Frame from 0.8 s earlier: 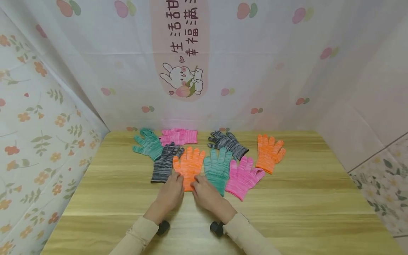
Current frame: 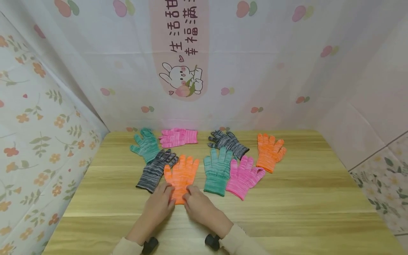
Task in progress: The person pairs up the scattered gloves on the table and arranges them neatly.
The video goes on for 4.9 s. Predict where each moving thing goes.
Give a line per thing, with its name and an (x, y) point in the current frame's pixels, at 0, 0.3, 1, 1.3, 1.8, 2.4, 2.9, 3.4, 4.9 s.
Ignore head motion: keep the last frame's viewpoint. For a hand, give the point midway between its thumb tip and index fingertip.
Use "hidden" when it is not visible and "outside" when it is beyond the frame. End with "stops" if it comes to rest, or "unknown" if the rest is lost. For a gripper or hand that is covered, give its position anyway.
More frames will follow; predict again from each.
orange knit glove: (181, 178) (173, 182) (171, 188) (171, 190) (168, 192) stops
dark grey knit glove: (155, 171) (150, 172) (145, 167) (141, 159) (141, 165) stops
left hand: (175, 195) (168, 200) (152, 182) (148, 174) (151, 182) (163, 211) stops
right hand: (185, 200) (177, 207) (174, 216) (175, 218) (174, 219) (174, 219) (178, 211) (247, 164) (286, 155)

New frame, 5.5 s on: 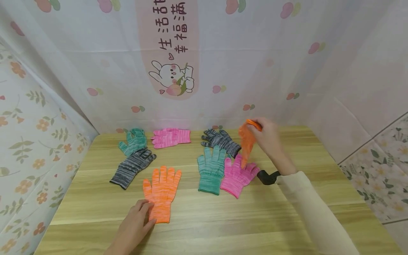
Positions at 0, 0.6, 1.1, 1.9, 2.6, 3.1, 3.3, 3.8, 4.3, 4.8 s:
orange knit glove: (247, 140) (180, 150) (162, 171) (160, 186) (161, 188) (161, 188) (161, 188) (159, 190) (157, 190) (155, 188)
left hand: (157, 214) (157, 214) (156, 211) (151, 210) (149, 210) (149, 206) (149, 203) (147, 204) (143, 199) (145, 192)
right hand: (250, 124) (183, 138) (156, 185) (158, 213) (159, 217) (160, 219) (158, 220) (165, 205) (162, 205) (160, 203)

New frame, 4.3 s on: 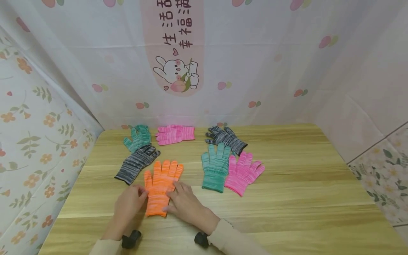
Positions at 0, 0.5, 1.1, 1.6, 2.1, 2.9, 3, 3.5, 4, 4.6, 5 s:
teal knit glove: (215, 167) (215, 167) (215, 167) (215, 167) (215, 167) (215, 167) (215, 167) (214, 168) (207, 172) (199, 178) (197, 180)
left hand: (147, 196) (149, 189) (156, 190) (159, 191) (155, 191) (155, 186) (160, 185) (200, 191) (204, 191) (197, 196) (194, 199)
right hand: (166, 202) (163, 200) (164, 200) (162, 200) (162, 200) (185, 188) (197, 183) (217, 186) (213, 193) (205, 199) (208, 196)

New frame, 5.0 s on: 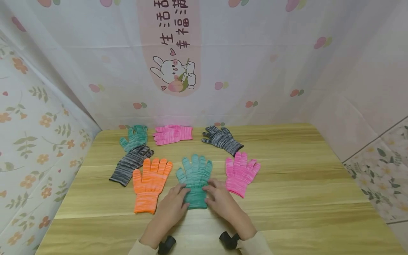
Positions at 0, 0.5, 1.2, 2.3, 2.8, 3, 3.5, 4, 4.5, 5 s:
teal knit glove: (135, 137) (135, 137) (135, 137) (135, 137) (136, 136) (136, 136) (134, 133) (134, 120) (159, 141) (170, 154)
dark grey knit glove: (129, 164) (129, 164) (129, 164) (138, 158) (135, 157) (135, 157) (131, 157) stops
left hand: (192, 198) (185, 192) (142, 174) (136, 151) (131, 151) (128, 150) (125, 137) (126, 120) (155, 120) (176, 128)

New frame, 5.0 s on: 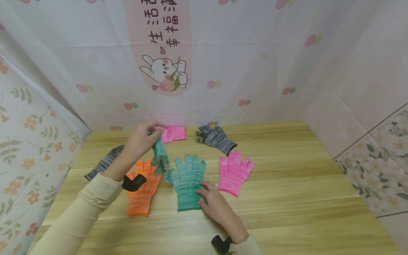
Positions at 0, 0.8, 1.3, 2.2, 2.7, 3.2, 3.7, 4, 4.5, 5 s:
teal knit glove: (161, 156) (187, 142) (190, 174) (188, 180) stops
left hand: (167, 129) (183, 140) (187, 190) (185, 208) (186, 208) (186, 204) (183, 183) (181, 179) (180, 177) (182, 165)

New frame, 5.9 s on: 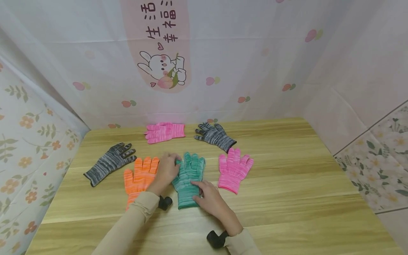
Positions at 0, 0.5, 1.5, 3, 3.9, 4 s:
left hand: (182, 163) (190, 155) (191, 155) (195, 158) stops

